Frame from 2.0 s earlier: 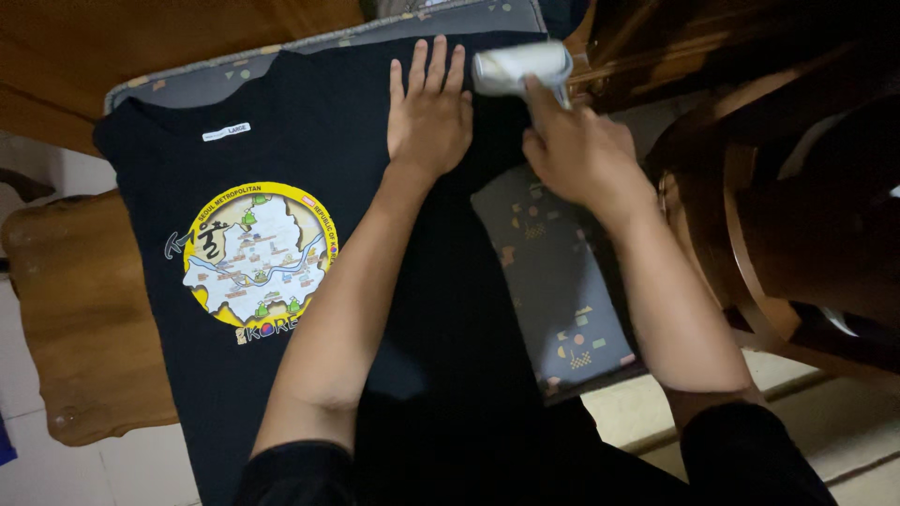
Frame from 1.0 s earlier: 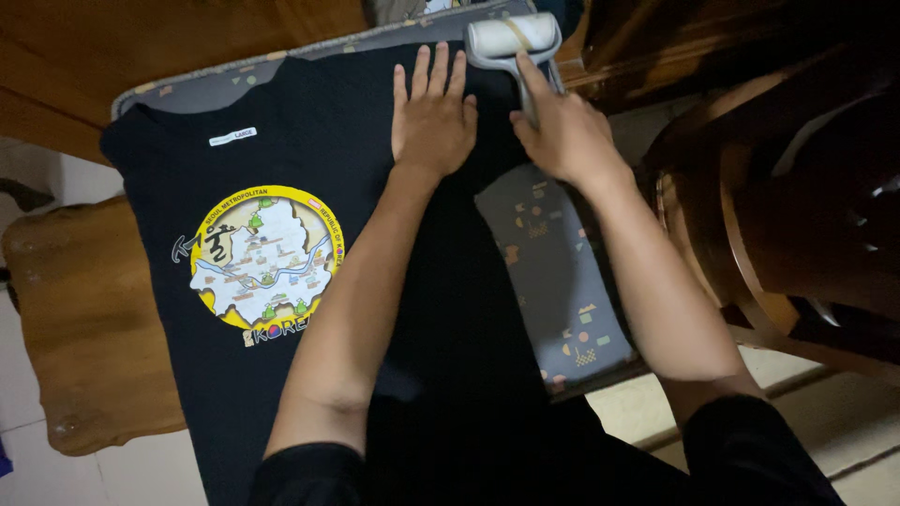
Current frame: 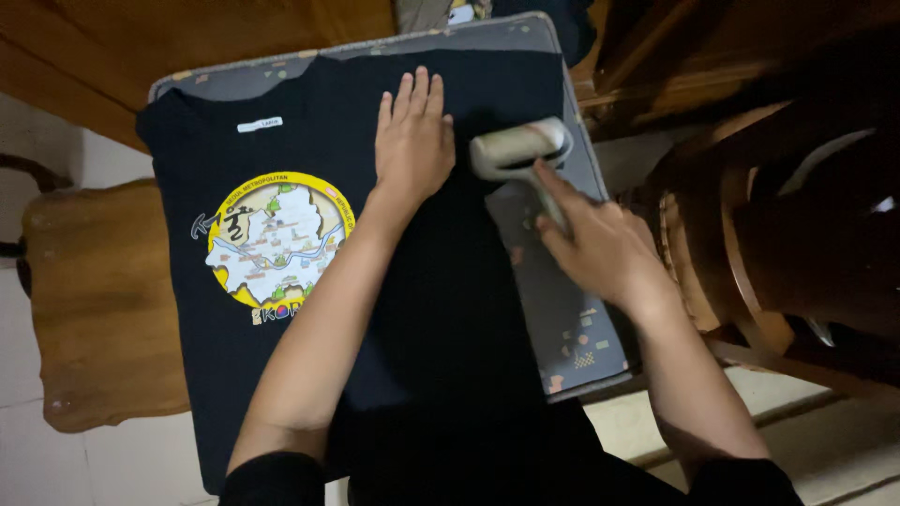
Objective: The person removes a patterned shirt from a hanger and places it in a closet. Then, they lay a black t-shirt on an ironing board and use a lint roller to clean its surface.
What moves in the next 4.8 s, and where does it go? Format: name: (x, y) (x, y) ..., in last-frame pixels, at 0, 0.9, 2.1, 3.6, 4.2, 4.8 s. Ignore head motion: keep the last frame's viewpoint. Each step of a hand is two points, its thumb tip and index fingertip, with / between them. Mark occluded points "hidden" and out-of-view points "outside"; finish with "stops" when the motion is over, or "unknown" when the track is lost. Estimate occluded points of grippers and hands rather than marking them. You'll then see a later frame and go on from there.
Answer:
white lint roller with gray handle: (520, 149) (499, 111) (485, 71) (501, 108) (480, 58) (528, 176)
right hand: (554, 230)/(552, 174) (520, 181)/(514, 116) (501, 131)/(500, 76) (522, 172)/(519, 121) (495, 125)/(499, 64) (556, 249)/(554, 194)

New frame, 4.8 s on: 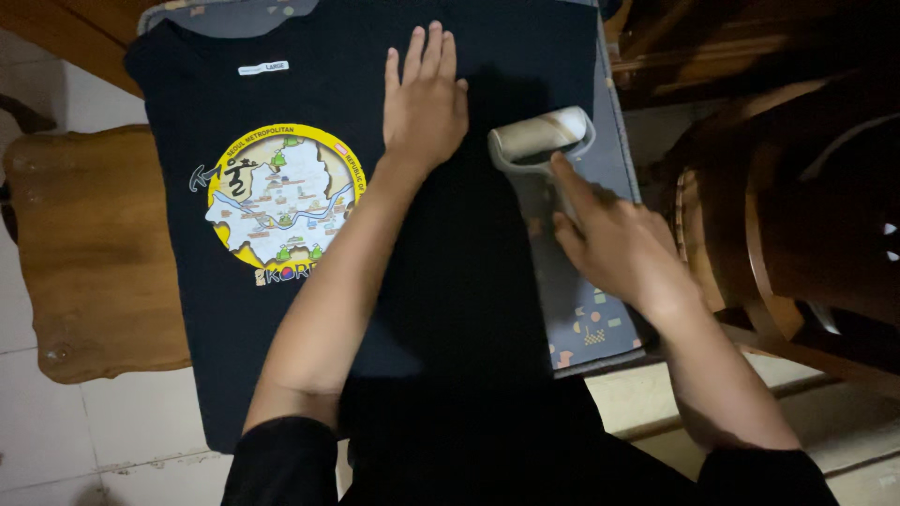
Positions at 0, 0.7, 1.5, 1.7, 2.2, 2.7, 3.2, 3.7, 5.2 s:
white lint roller with gray handle: (541, 139) outside outside (541, 18) (545, 92) outside (539, 24) (531, 131) (463, 3)
left hand: (460, 82)/(444, 34) (476, 63)/(466, 7) (481, 59)/(466, 1) (481, 56)/outside (480, 55)/outside (483, 55)/outside (482, 59)/(468, 3) (466, 41)/outside (416, 61)/(401, 14)
right hand: (568, 220)/(569, 160) (525, 76)/(543, 5) (529, 64)/outside (535, 104)/(553, 29) (550, 171)/(564, 101) (536, 69)/outside (531, 107)/(551, 33) (544, 211)/(547, 138) (477, 88)/(484, 14)

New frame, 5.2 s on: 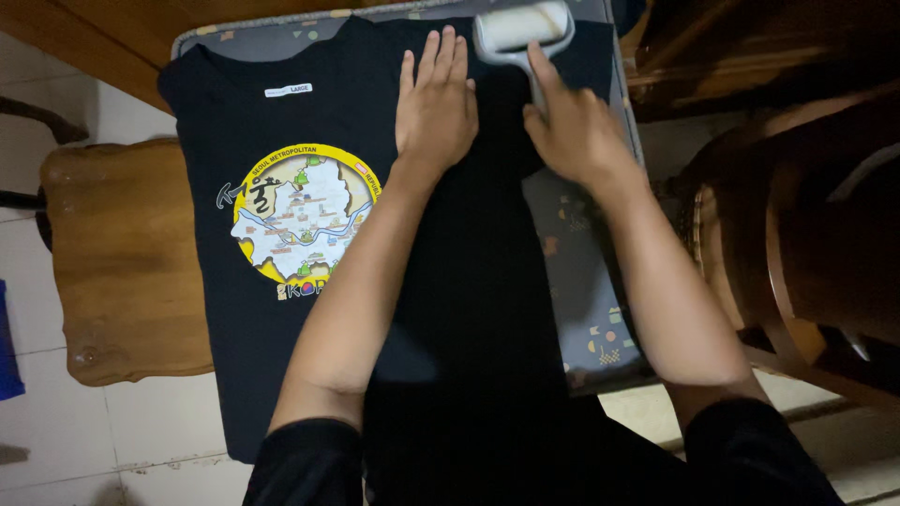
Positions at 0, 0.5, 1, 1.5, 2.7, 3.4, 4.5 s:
white lint roller with gray handle: (523, 32) (532, 77) (557, 139) (541, 80) outside outside outside
left hand: (469, 85)/(457, 41) (478, 110)/(468, 62) (478, 111)/(467, 64) (479, 108)/(470, 61) (461, 93)/(441, 31) (526, 102)/(513, 39) (476, 115)/(433, 57)
right hand: (530, 111)/(541, 43) (544, 158)/(549, 90) (579, 213)/(576, 144) (548, 161)/(554, 92) (541, 62)/(572, 0) (549, 61)/outside (537, 71)/(561, 7)

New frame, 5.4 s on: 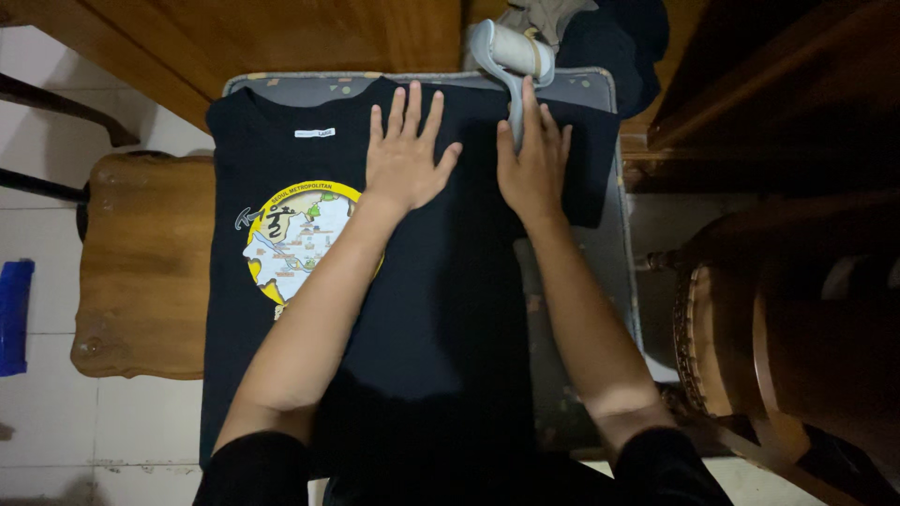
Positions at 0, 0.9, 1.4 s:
left hand: (457, 147)/(437, 91) (462, 146)/(456, 94) (477, 142)/(467, 91)

